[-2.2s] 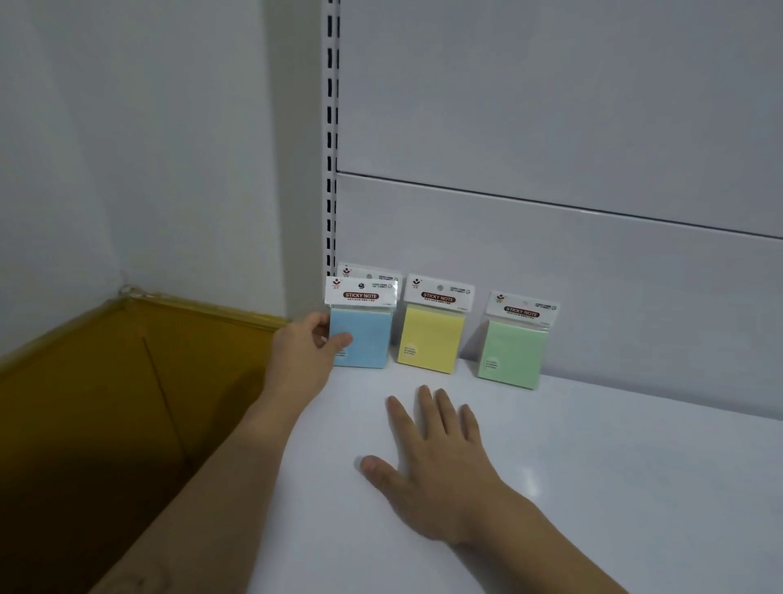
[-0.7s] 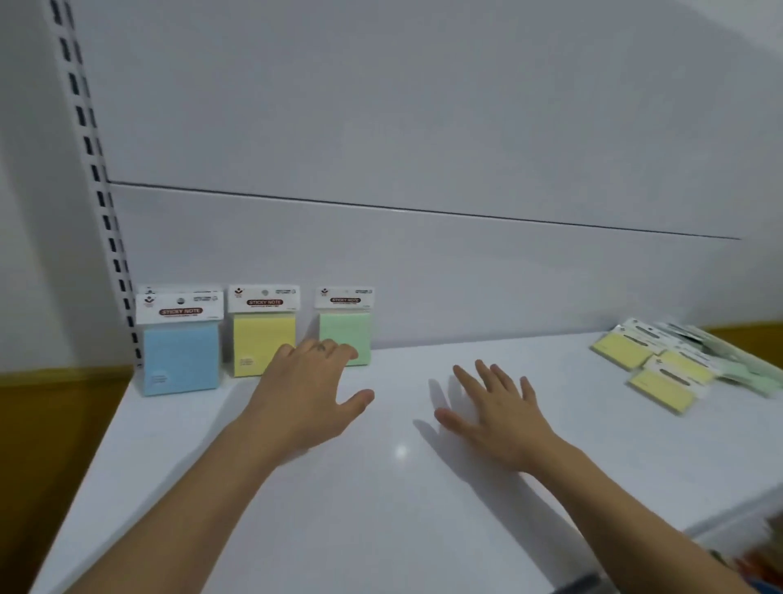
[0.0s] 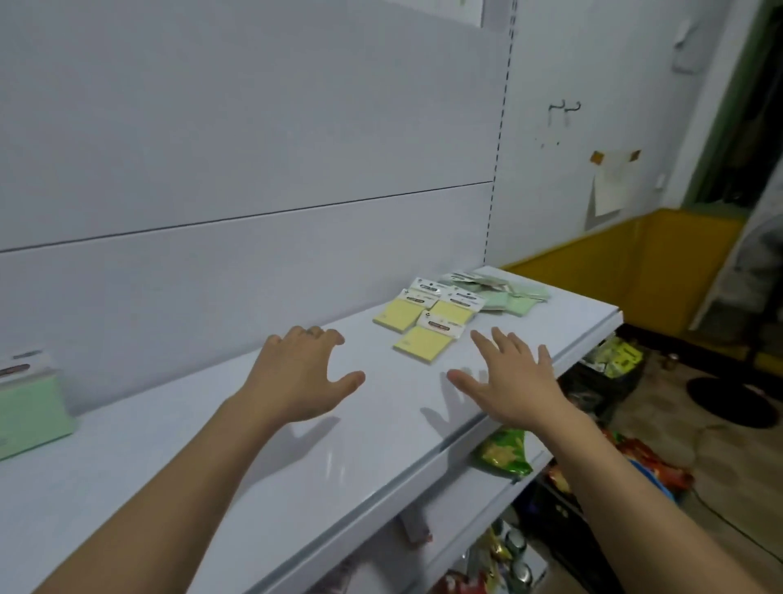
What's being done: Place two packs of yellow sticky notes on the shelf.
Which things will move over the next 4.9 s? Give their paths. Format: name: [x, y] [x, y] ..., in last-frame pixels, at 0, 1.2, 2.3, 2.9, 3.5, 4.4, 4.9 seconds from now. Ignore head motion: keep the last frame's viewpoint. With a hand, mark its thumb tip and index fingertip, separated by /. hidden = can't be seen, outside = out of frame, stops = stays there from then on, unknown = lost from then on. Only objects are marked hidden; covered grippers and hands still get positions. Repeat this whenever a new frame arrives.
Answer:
yellow sticky note pack: [429, 338] [429, 338] [425, 330] [413, 317] [327, 305] [24, 411] outside
yellow sticky note pack: [455, 309] [455, 309] [470, 312] [466, 306] [382, 277] [129, 364] [20, 419]
left hand: [364, 368]/[344, 331] [448, 349]/[422, 323] [438, 347]/[413, 310] [414, 324]/[404, 316] [329, 324]/[320, 315] outside outside
right hand: [450, 367]/[473, 324] [481, 327]/[491, 319] [477, 326]/[478, 322] [476, 314]/[484, 317] [397, 284]/[400, 286] [146, 372]/[143, 370] [37, 426]/[46, 430]

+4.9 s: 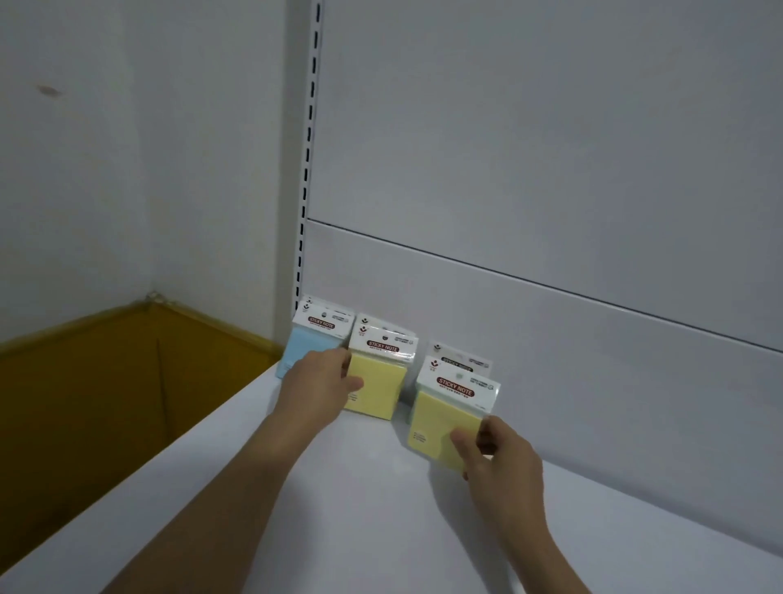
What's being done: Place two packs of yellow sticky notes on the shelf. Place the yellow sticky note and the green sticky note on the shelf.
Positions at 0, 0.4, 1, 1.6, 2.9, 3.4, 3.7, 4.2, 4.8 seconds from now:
yellow sticky note pack: [449, 416] [448, 429] [454, 435] [454, 435] [366, 373] [370, 372] [372, 372] [365, 372] [365, 372]
left hand: [361, 373]/[355, 370] [370, 369]/[349, 372] [392, 399]/[360, 393] [393, 402]/[362, 385] [347, 373]/[332, 363] [383, 406]/[357, 373] [385, 403]/[360, 370] [486, 488]/[473, 439] outside
right hand: [457, 435]/[463, 447] [456, 458]/[461, 468] [461, 458]/[466, 463] [459, 461]/[465, 470] [408, 450]/[406, 431] [440, 480]/[480, 454] [467, 507]/[509, 460] [507, 535]/[540, 481] outside

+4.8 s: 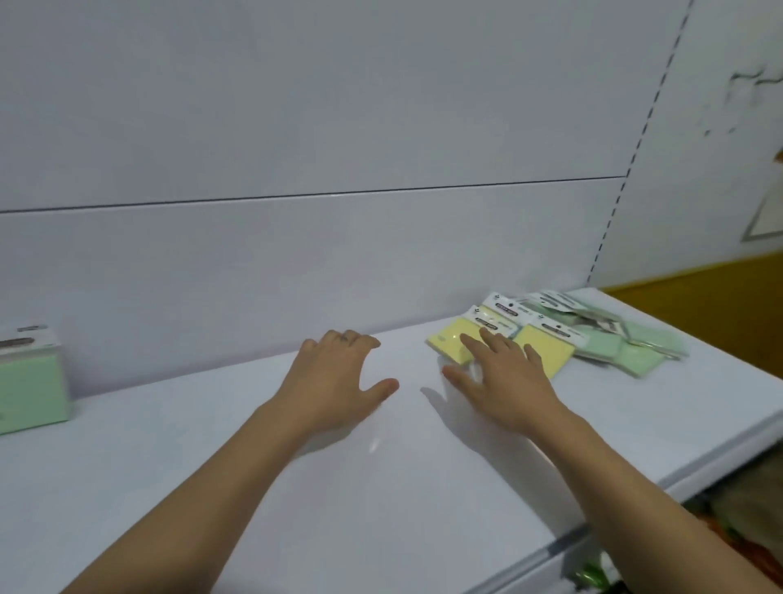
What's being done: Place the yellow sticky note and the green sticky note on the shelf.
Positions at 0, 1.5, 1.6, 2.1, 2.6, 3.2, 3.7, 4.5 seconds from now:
yellow sticky note pack: [464, 334] [502, 334] [510, 330] [527, 352] [458, 297] [187, 369] outside outside
green sticky note pack: [646, 337] [661, 336] [657, 339] [677, 338] [572, 292] [285, 352] outside outside
left hand: [397, 376]/[380, 335] [524, 348]/[485, 320] [533, 350]/[492, 311] [536, 349]/[513, 327] [458, 301]/[448, 306] [191, 375]/[183, 375] outside outside
right hand: [446, 363]/[461, 329] [650, 344]/[645, 335] [636, 349]/[650, 328] [662, 330]/[669, 318] [542, 303]/[546, 293] [296, 351]/[292, 337] [70, 397]/[82, 390] [56, 413]/[50, 410]

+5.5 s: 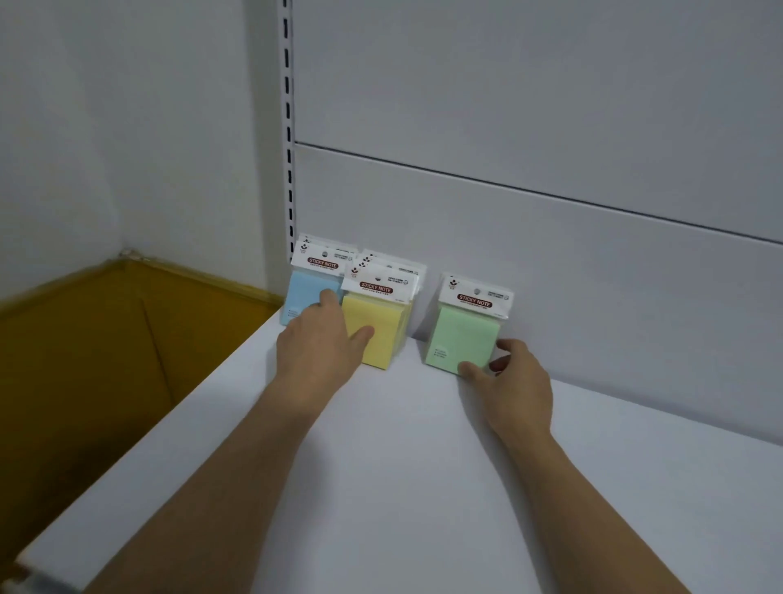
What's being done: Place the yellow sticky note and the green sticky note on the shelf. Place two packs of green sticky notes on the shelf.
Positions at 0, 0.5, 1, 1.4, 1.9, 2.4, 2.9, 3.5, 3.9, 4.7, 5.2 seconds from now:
left hand: [370, 320]/[334, 307] [476, 374]/[459, 335] [672, 430]/[648, 364] outside outside outside outside outside outside outside outside
right hand: [466, 362]/[496, 342] [509, 374]/[546, 332] [729, 432]/[765, 377] outside outside outside outside outside outside outside outside

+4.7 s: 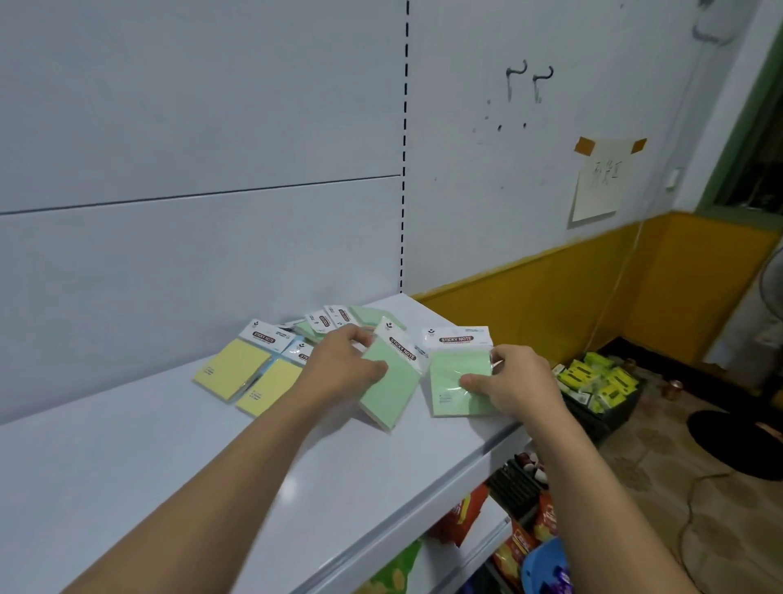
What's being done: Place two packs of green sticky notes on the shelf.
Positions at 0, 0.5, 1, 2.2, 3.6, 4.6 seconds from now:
green sticky note pack: [391, 374] [310, 294] [132, 313] outside outside hidden
green sticky note pack: [461, 372] [402, 293] [276, 285] outside outside outside
left hand: [379, 367]/[375, 351] [293, 297]/[280, 287] [98, 322]/[76, 311] outside outside outside
right hand: [458, 375]/[479, 365] [412, 304]/[416, 293] [287, 287]/[294, 276] outside outside outside

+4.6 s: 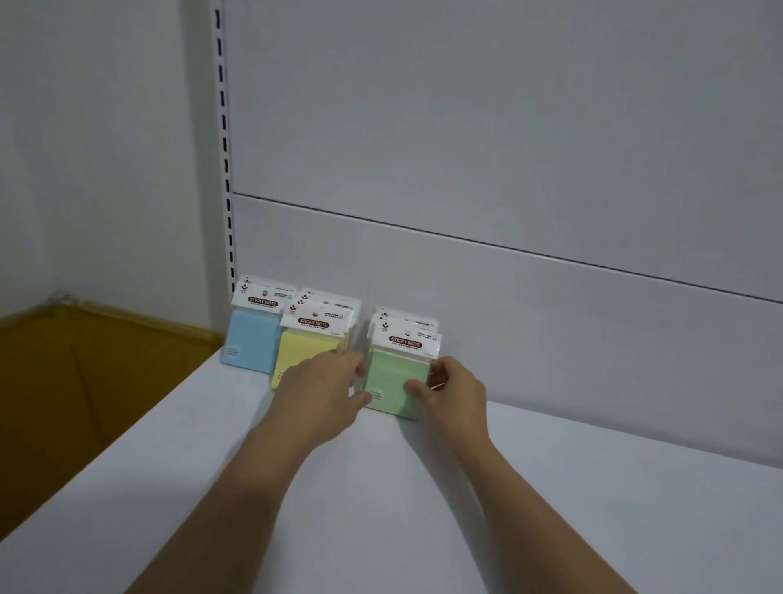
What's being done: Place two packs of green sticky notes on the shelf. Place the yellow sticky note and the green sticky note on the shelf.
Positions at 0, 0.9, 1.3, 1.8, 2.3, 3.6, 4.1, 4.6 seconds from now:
left hand: [374, 386]/[364, 369] [375, 391]/[366, 378] [423, 398]/[413, 366] [581, 438]/[564, 380] outside outside outside outside
right hand: [409, 385]/[422, 378] [400, 390]/[424, 353] [451, 398]/[480, 347] [623, 446]/[644, 394] outside outside outside outside

